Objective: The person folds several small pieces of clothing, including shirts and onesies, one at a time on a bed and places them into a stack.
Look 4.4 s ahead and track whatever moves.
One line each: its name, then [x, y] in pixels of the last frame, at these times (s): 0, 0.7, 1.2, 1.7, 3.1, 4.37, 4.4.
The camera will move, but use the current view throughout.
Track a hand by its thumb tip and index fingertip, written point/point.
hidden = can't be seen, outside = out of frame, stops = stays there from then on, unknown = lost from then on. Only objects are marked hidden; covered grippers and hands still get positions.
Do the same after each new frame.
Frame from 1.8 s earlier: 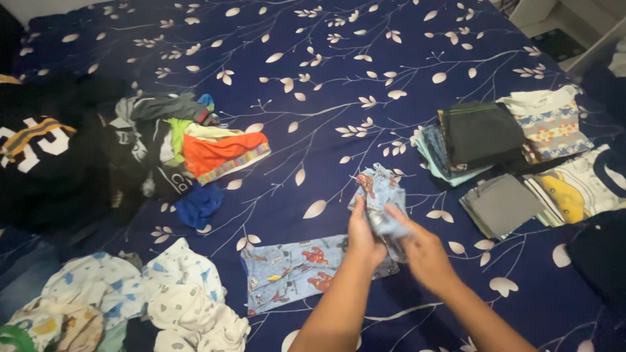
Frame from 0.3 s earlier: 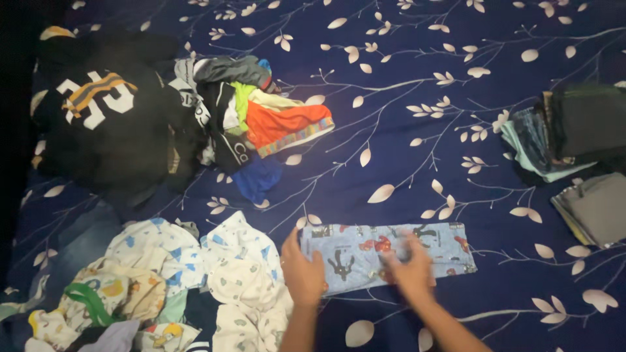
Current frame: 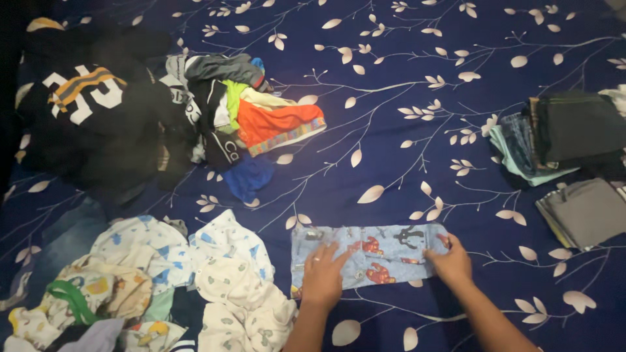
light blue superhero shirt with blue collar: [299, 262] [318, 259] [319, 255] [420, 272] outside hidden hidden
cream onesie with green print: [243, 305] [243, 305] [243, 305] [243, 305] hidden [280, 329] [279, 326]
left hand: [337, 275]/[349, 250] [295, 256]/[286, 240] [298, 235]/[325, 252] [390, 237]/[405, 240] outside [273, 300]/[256, 282] [268, 310]/[248, 291]
right hand: [425, 250]/[444, 231] [333, 268]/[323, 240] [337, 274]/[335, 260] [442, 243]/[428, 234] outside [298, 270]/[299, 250] [297, 276]/[300, 254]

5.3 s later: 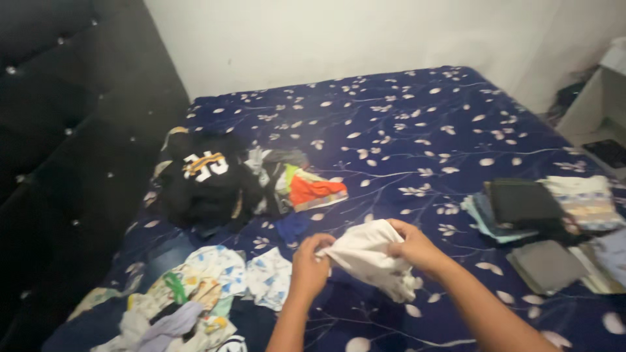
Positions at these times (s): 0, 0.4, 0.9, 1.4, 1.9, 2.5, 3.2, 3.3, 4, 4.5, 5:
cream onesie with green print: [372, 256] [416, 279] [399, 276] [387, 250] [375, 228] [390, 242] [419, 225] [410, 248] [386, 251] [382, 251] [375, 176]
left hand: [326, 256]/[330, 242] [352, 236]/[356, 225] [323, 239]/[343, 234] [315, 232]/[303, 226] [296, 223]/[306, 210] [345, 223]/[365, 226] [356, 229]/[357, 225] [333, 257]/[335, 258] [307, 283]/[302, 287] [318, 281]/[322, 282] [313, 177]/[317, 173]
right hand: [385, 251]/[375, 229] [430, 214]/[418, 222] [428, 228]/[413, 213] [439, 222]/[426, 222] [444, 191]/[421, 180] [427, 207]/[408, 214] [400, 278]/[388, 274] [387, 319]/[368, 305] [419, 301]/[414, 291] [409, 313]/[404, 305] [449, 189]/[454, 188]

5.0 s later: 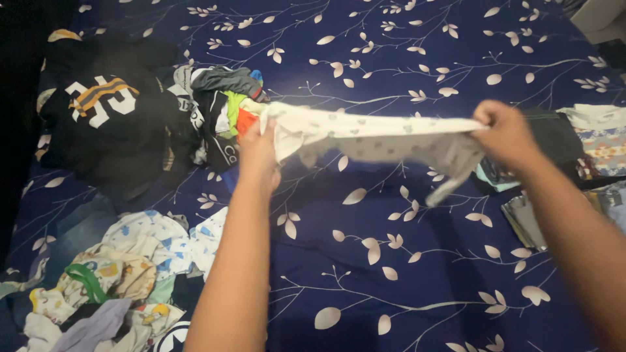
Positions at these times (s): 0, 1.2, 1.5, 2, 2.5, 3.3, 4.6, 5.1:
cream onesie with green print: [372, 139] [368, 233] [371, 238] [371, 238] [374, 236] [376, 237] [376, 232] [374, 232]
left hand: [273, 121]/[280, 112] [292, 299]/[285, 287] [292, 302]/[285, 290] [290, 303]/[284, 292] [296, 294]/[284, 286] [312, 286]/[304, 282] [341, 219]/[330, 195] [340, 219]/[328, 195]
right hand: [468, 135]/[476, 134] [462, 250]/[455, 242] [453, 238]/[466, 234] [464, 229]/[471, 222] [420, 246]/[431, 248] [427, 259]/[440, 254] [412, 197]/[423, 185] [396, 192]/[409, 184]

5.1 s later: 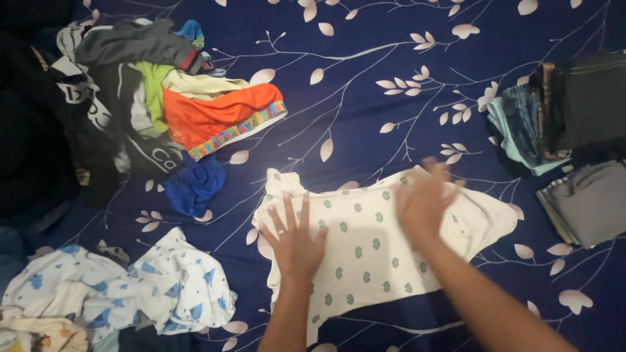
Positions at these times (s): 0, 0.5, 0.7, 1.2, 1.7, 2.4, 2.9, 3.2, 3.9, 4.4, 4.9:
cream onesie with green print: [370, 244] [366, 249] [366, 252] [365, 234] [368, 231] [370, 240] [378, 242] [380, 242] [350, 251] [317, 260] [286, 269]
left hand: [324, 230]/[304, 200] [270, 312]/[289, 288] [255, 340]/[289, 315] [272, 265]/[269, 263] [286, 257]/[260, 231] [259, 263]/[276, 248] [300, 251]/[290, 219] [317, 266]/[309, 231] [342, 243]/[338, 227] [316, 242]/[330, 231] [272, 264]/[266, 246]
right hand: [393, 186]/[411, 173] [430, 276]/[412, 242] [447, 309]/[419, 281] [422, 237]/[428, 229] [400, 237]/[403, 210] [440, 227]/[427, 221] [453, 215]/[464, 191] [487, 220]/[511, 212] [400, 240]/[423, 217] [359, 251]/[374, 245] [303, 263]/[304, 241]

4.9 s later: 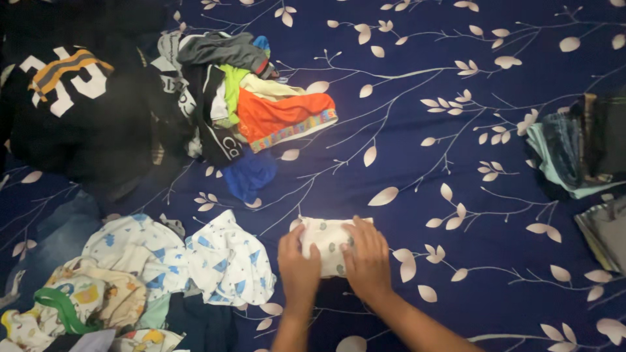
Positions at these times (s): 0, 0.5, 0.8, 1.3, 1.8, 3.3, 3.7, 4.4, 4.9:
cream onesie with green print: [331, 246] [336, 242] [326, 250] [398, 246] [571, 243] outside outside stops
left hand: [313, 246]/[308, 230] [330, 261]/[328, 243] [299, 239]/[321, 236] [395, 271]/[392, 235] [624, 272]/[625, 232] outside outside [434, 235]/[401, 197] [211, 307]/[197, 284]
right hand: [345, 245]/[347, 225] [354, 244]/[377, 233] [344, 291]/[343, 279] [452, 273]/[457, 231] outside outside outside [562, 224]/[564, 178] [275, 268]/[269, 240]

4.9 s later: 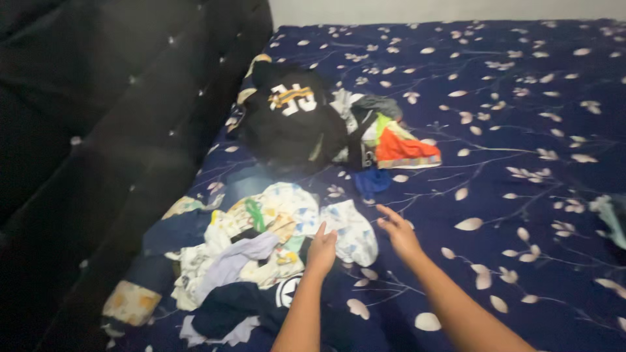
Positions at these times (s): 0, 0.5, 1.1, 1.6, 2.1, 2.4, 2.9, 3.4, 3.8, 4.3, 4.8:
white shorts with blue print: [349, 232] [351, 230] [415, 265] [465, 276] [509, 244] [442, 253] [423, 256] [417, 221] [417, 222] [424, 223] [443, 199]
left hand: [335, 233]/[324, 223] [319, 256]/[310, 241] [411, 244]/[415, 230] [431, 246]/[451, 228] [448, 227]/[450, 218] [374, 268]/[379, 238] [397, 305]/[397, 298] [375, 233]/[375, 226] [391, 221]/[387, 218] [409, 215]/[404, 222] [422, 215]/[410, 205]
right hand: [380, 224]/[379, 209] [367, 249]/[361, 244] [426, 247]/[425, 231] [532, 260]/[527, 240] [518, 274]/[513, 255] [432, 320]/[425, 301] [482, 298]/[474, 288] [450, 209]/[450, 202] [442, 231]/[458, 236] [430, 237]/[429, 245] [453, 215]/[467, 215]

